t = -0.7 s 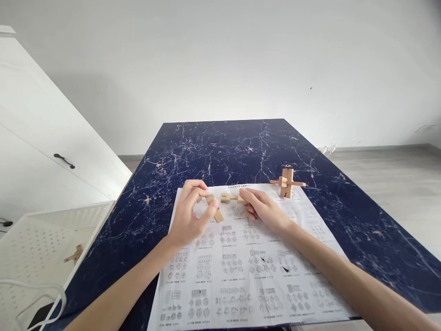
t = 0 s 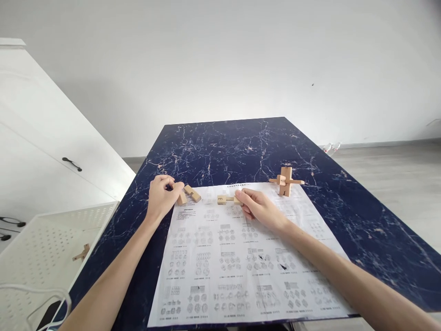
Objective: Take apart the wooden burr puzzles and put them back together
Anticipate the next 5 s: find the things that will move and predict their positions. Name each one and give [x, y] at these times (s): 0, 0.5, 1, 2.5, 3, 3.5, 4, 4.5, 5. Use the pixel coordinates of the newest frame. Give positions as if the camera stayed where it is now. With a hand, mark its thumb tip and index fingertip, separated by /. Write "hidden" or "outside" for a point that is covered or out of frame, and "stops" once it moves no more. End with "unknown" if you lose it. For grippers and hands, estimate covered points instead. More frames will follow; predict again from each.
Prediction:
light notched wooden block: [229, 200] [230, 200] [228, 199] [204, 192] [203, 192] [199, 192] [197, 193] [196, 193] [189, 188]
left hand: [181, 184]/[175, 192] [186, 186]/[176, 199] [198, 188]/[195, 192] [198, 190]/[208, 184] [209, 198]/[208, 187] [205, 195]/[203, 184] [202, 197]/[198, 190] [201, 194]/[199, 186] [206, 195]/[204, 183]
right hand: [235, 190]/[248, 206] [234, 191]/[248, 207] [234, 192]/[245, 209] [231, 200]/[236, 211] [231, 201]/[235, 212] [231, 201]/[234, 211] [231, 202]/[235, 212] [231, 201]/[235, 211] [248, 183]/[252, 176]

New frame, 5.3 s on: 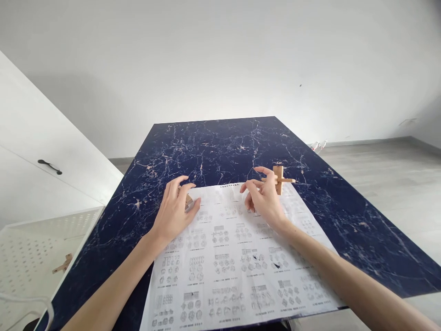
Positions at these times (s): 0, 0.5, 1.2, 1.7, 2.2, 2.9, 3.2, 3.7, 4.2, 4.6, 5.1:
brown notched wooden slat: hidden hidden hidden [229, 196] [212, 221] [208, 212] [215, 210] [216, 210] [213, 207] [212, 206] [213, 209]
brown slotted wooden slat: [283, 180] [283, 181] [270, 173] [234, 194] [224, 211] [214, 205] [219, 218] [219, 218] [217, 215] [216, 214] [218, 194]
brown notched wooden slat: [278, 177] [278, 175] [269, 179] [230, 188] [210, 204] [205, 201] [211, 218] [210, 216] [214, 213] [214, 212] [221, 200]
left hand: [199, 199]/[197, 189] [199, 199]/[197, 190] [199, 199]/[198, 192] [213, 215]/[211, 192] [215, 229]/[226, 198] [221, 224]/[214, 190] [233, 242]/[224, 202] [233, 243]/[221, 196] [231, 238]/[219, 194] [230, 236]/[218, 193] [223, 219]/[223, 215]
right hand: [247, 184]/[254, 174] [251, 182]/[264, 173] [244, 191]/[253, 182] [230, 222]/[228, 221] [225, 235]/[224, 245] [229, 208]/[239, 226] [225, 207]/[238, 224] [225, 206]/[237, 224] [227, 201]/[240, 220] [227, 201]/[241, 219] [230, 194]/[240, 213]

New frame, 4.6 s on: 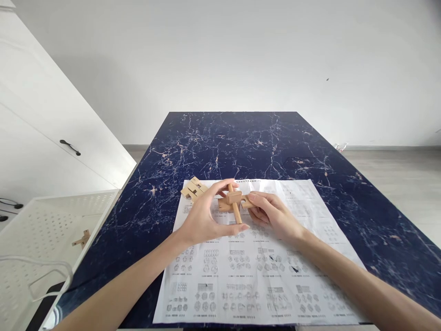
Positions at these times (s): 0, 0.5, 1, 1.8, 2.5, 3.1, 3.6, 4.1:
brown notched wooden slat: [234, 197] [236, 200] [222, 191] [224, 201] [211, 185] [206, 187] stops
brown slotted wooden slat: [235, 206] [237, 186] [247, 180] [246, 182] [244, 184] [235, 201] stops
brown notched wooden slat: [234, 203] [241, 192] [251, 180] [250, 182] [248, 183] [239, 200] [240, 201] [245, 198]
left hand: [250, 230]/[239, 184] [243, 212]/[243, 207] [225, 192]/[225, 199] [230, 201]/[224, 192] [212, 190]/[214, 181] [245, 229]/[233, 174] [244, 228]/[231, 176] [244, 225]/[231, 176]
right hand: [247, 193]/[260, 214] [250, 187]/[259, 207] [261, 177]/[270, 198] [259, 178]/[269, 199] [257, 179]/[269, 200] [249, 192]/[265, 212] [252, 192]/[266, 213] [255, 189]/[274, 209]

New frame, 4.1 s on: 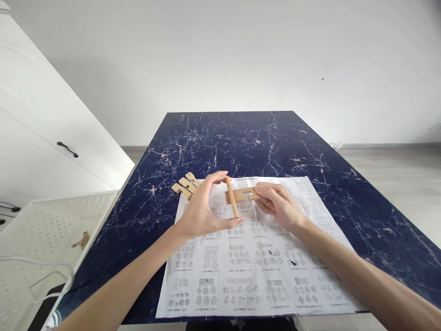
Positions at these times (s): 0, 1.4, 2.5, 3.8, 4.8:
light notched wooden block: [181, 190] [181, 190] [181, 190] [181, 190] [189, 180]
brown slotted wooden slat: [232, 198] [217, 186] [218, 186] [210, 192] [210, 192]
brown notched wooden slat: [243, 195] [264, 173] [234, 203] [220, 199] [220, 199]
left hand: [243, 221]/[229, 174] [225, 200]/[217, 166] [218, 191]/[228, 186] [224, 215]/[227, 232] [198, 175]/[191, 166]
right hand: [252, 186]/[271, 205] [274, 168]/[287, 185] [239, 199]/[256, 209] [239, 197]/[239, 203] [242, 200]/[252, 207]

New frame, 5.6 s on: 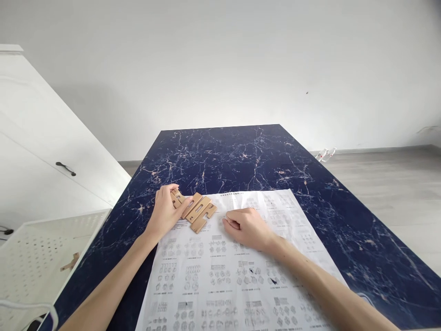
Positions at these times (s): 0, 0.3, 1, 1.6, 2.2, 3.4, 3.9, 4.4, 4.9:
light notched wooden block: [176, 200] [175, 198] [171, 198] [169, 197] [169, 197] [195, 211] [213, 232] [218, 246] [217, 246]
light notched wooden block: hidden hidden hidden hidden hidden [188, 215] [205, 236] [210, 250] [207, 243]
light notched wooden block: [180, 196] [180, 195] [178, 195] [175, 194] [175, 194] [203, 208] [221, 230] [227, 246] [227, 248]
left hand: [191, 198]/[179, 189] [192, 198]/[177, 186] [190, 198]/[174, 181] [187, 197]/[173, 181] [186, 199]/[172, 187] [213, 219]/[201, 198] [232, 252]/[222, 216] [239, 276]/[232, 234] [224, 280]/[225, 225]
right hand: [228, 221]/[243, 226] [229, 221]/[243, 226] [228, 221]/[243, 227] [228, 222]/[243, 228] [228, 222]/[244, 228] [228, 222]/[244, 228] [229, 214]/[247, 221] [230, 212]/[246, 218] [226, 215]/[240, 224]

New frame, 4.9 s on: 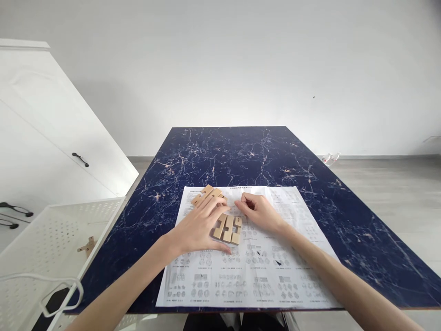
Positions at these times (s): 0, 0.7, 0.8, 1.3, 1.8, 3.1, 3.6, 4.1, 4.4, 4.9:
light notched wooden block: [228, 229] [229, 241] stops
light notched wooden block: [219, 226] [221, 241] [222, 241] [216, 239] [209, 241] [201, 231] [228, 226] [243, 211] [242, 204] [241, 203]
light notched wooden block: [237, 231] [243, 243] [246, 244] [254, 254] [254, 255] [291, 242] [289, 227] [272, 205] [257, 191] [252, 190]
left hand: [235, 257]/[235, 212] [228, 258]/[227, 232] [225, 258]/[223, 234] [212, 249]/[213, 235] [213, 247]/[208, 245] [197, 228]/[200, 228] [227, 222]/[228, 233] [247, 208]/[248, 218] [246, 194]/[237, 210] [246, 199]/[240, 213]
right hand: [236, 203]/[249, 212] [240, 253]/[237, 231] [242, 255]/[240, 234] [246, 266]/[251, 248] [247, 266]/[253, 249] [307, 237]/[284, 238] [286, 226]/[278, 242] [274, 206]/[258, 213] [257, 195]/[256, 198] [255, 188]/[254, 199]

